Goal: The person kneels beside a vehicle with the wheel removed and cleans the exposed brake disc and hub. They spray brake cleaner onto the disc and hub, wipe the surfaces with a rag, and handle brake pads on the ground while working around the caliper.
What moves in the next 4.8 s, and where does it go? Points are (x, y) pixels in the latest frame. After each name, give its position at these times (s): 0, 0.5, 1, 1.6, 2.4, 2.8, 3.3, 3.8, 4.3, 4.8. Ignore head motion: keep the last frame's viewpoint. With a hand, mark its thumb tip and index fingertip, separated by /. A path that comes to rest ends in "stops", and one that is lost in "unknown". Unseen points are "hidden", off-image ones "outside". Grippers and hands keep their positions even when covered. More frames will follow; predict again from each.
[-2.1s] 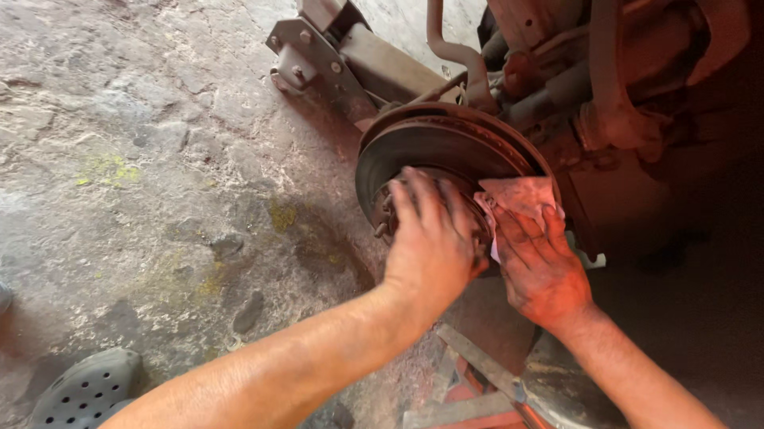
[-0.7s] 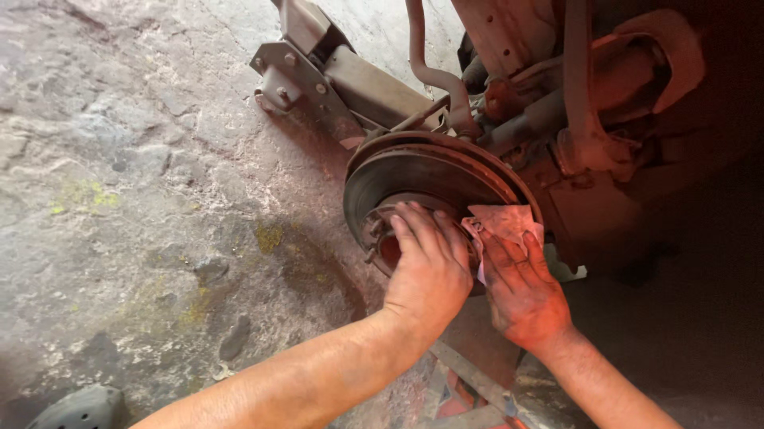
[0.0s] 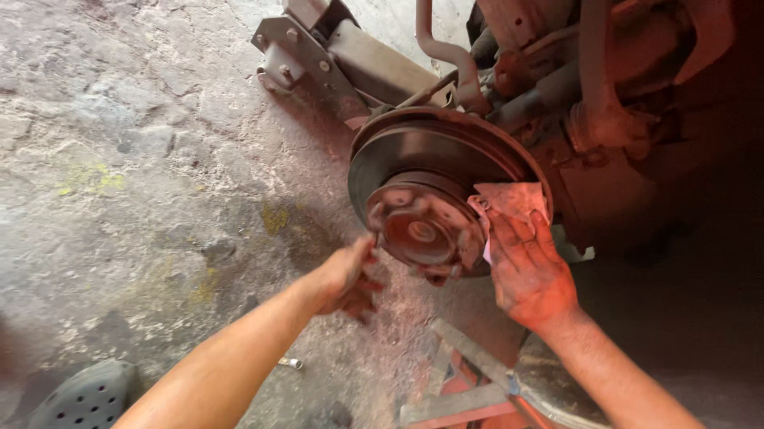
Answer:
left hand: (372, 252)/(375, 262) (458, 241)/(441, 181) (457, 240)/(450, 199) (358, 228)/(349, 266) (465, 237)/(461, 202) (379, 210)/(368, 247) (406, 264)/(384, 201) (444, 233)/(414, 186) (346, 260)/(344, 264) (465, 251)/(471, 208)
right hand: (495, 260)/(492, 228) (496, 266)/(493, 230) (491, 264)/(491, 235) (490, 262)/(487, 227) (491, 271)/(487, 233) (486, 271)/(485, 235) (486, 267)/(483, 230) (485, 272)/(485, 233) stops

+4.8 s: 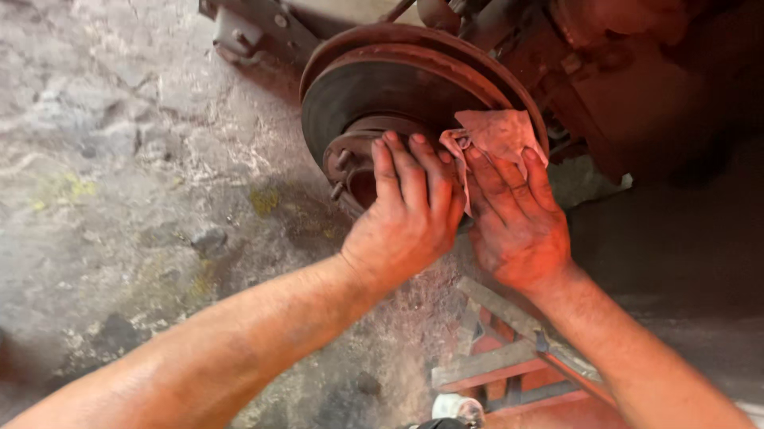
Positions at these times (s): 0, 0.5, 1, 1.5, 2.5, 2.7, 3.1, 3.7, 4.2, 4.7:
stained white rag: (494, 138) (486, 134) (486, 135) (414, 353) (482, 229) (473, 230) (500, 220) (416, 326) (455, 251) (437, 257)
left hand: (446, 199)/(443, 144) (325, 160)/(350, 193) (313, 291)/(311, 300) (304, 289)/(289, 292) (443, 206)/(448, 152) (438, 204)/(429, 147) (419, 176)/(359, 108) (440, 202)/(392, 128) (436, 208)/(401, 129) (429, 198)/(392, 125)
right hand: (478, 221)/(465, 171) (472, 209)/(462, 164) (481, 207)/(471, 179) (434, 327)/(430, 314) (511, 200)/(488, 178) (504, 202)/(483, 184) (541, 207)/(507, 194) (439, 316)/(437, 320) (489, 227)/(471, 195) (467, 245)/(452, 222)

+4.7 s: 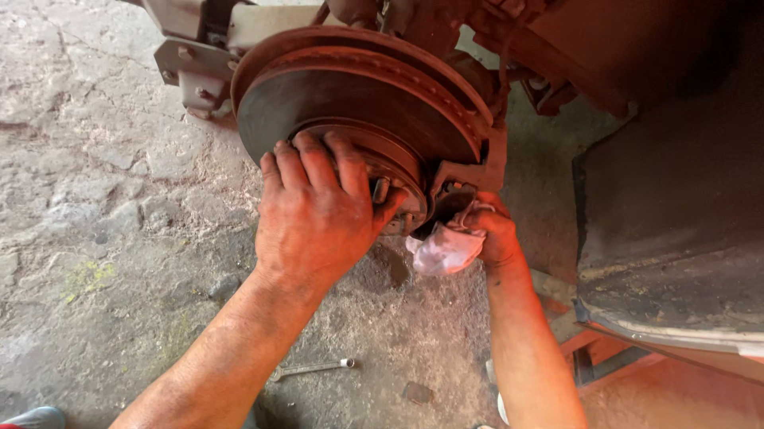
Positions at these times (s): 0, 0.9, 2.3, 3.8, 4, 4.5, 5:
stained white rag: (448, 247) (436, 222) (428, 226) (421, 222) (422, 220) (506, 213) (454, 210)
brake disc with studded hub: (358, 141) (354, 142) (351, 141) (341, 139) (332, 136) (348, 141) (346, 139)
left hand: (395, 193)/(326, 131) (359, 184)/(298, 139) (388, 191)/(335, 136) (272, 174)/(280, 182) (262, 227)/(266, 227) (380, 221)/(354, 147) (377, 214)/(354, 145)
right hand: (476, 226)/(454, 207) (432, 209)/(446, 189) (422, 213)/(436, 192) (412, 210)/(428, 188) (417, 210)/(429, 190) (555, 203)/(535, 182) (443, 238)/(442, 207)

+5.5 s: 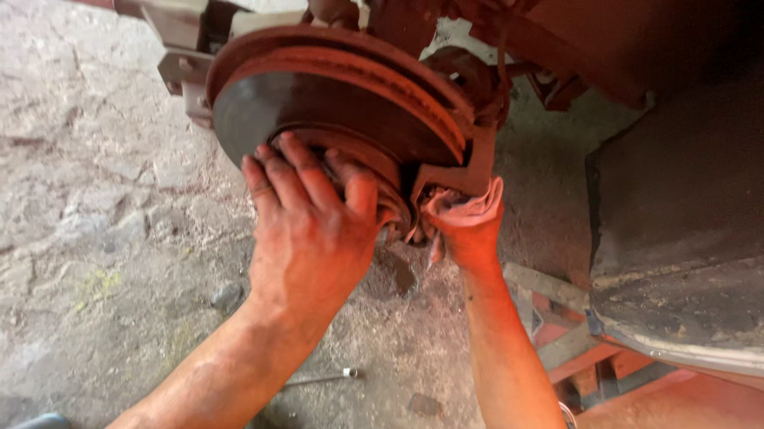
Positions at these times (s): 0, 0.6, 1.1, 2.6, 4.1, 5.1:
stained white rag: (461, 211) (452, 225) (447, 224) (447, 217) (456, 201) (445, 214)
left hand: (366, 202)/(330, 154) (329, 189)/(268, 173) (310, 227)/(214, 165) (392, 262)/(359, 189) (376, 225)/(351, 154) (273, 178)/(278, 199)
right hand: (431, 203)/(468, 179) (420, 224)/(477, 193) (416, 226)/(470, 196) (420, 211)/(459, 179) (437, 211)/(453, 185) (415, 218)/(452, 195)

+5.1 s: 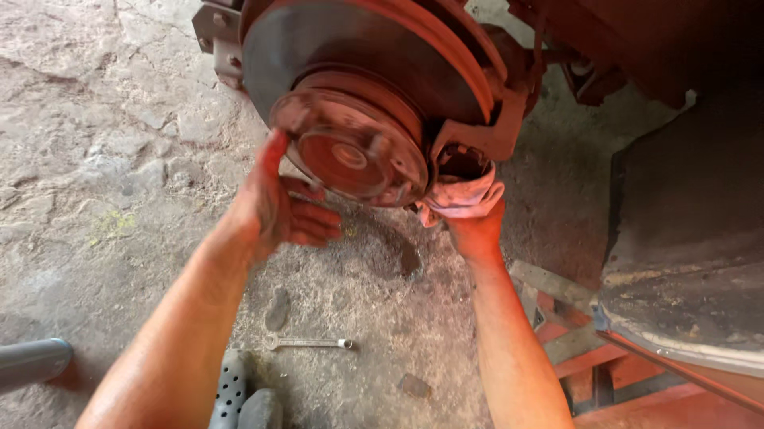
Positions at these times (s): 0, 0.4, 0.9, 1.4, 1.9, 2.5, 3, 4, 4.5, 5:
stained white rag: (461, 198) (468, 198) (480, 192) (489, 182) (497, 193) (477, 206) (465, 209) (469, 210) (460, 204) (467, 210)
brake disc with studded hub: (368, 98) (351, 91) (352, 90) (352, 90) (355, 91) (344, 91) (320, 80) (353, 93) (325, 83) (344, 89)
left hand: (295, 133)/(297, 160) (379, 208)/(337, 119) (403, 180)/(411, 124) (411, 183)/(419, 123) (432, 184)/(424, 133) (337, 134)/(288, 138) (358, 198)/(322, 129) (306, 128)/(292, 149) (345, 201)/(307, 138) (403, 170)/(398, 133)
right hand: (430, 198)/(471, 179) (441, 195)/(476, 176) (476, 196)/(476, 174) (481, 162)/(504, 153) (467, 184)/(492, 169) (462, 197)/(485, 183) (460, 200)/(476, 186) (460, 206)/(476, 192) (448, 199)/(453, 202) (459, 204)/(476, 189)

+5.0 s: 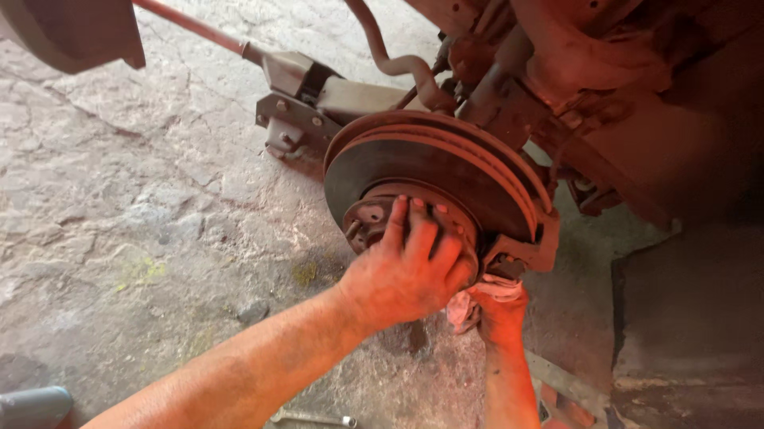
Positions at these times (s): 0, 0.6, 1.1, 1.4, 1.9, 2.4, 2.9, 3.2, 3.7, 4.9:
stained white rag: (480, 297) (469, 287) outside (337, 344) (381, 332) (428, 167) (451, 158) (341, 285) (330, 339) (346, 224)
brake disc with studded hub: (427, 210) (427, 208) (424, 209) (424, 209) (424, 209) (440, 218) (445, 232) (439, 228) (454, 225) (470, 227)
left hand: (453, 269)/(452, 239) (345, 280)/(329, 267) (411, 420)/(420, 397) (327, 311)/(319, 312) (354, 354)/(359, 319) (398, 207)/(399, 208) (475, 247)/(479, 231) (344, 299)/(347, 278) (341, 344)/(348, 325) (362, 259)/(366, 227)
right hand: (473, 290)/(489, 278) (466, 284)/(484, 269) (460, 379)/(403, 384) (430, 406)/(417, 368) (406, 318)/(375, 319) (403, 332)/(388, 305) (415, 326)/(410, 311) (386, 287)/(383, 270) (346, 370)/(351, 343) (410, 287)/(417, 282)

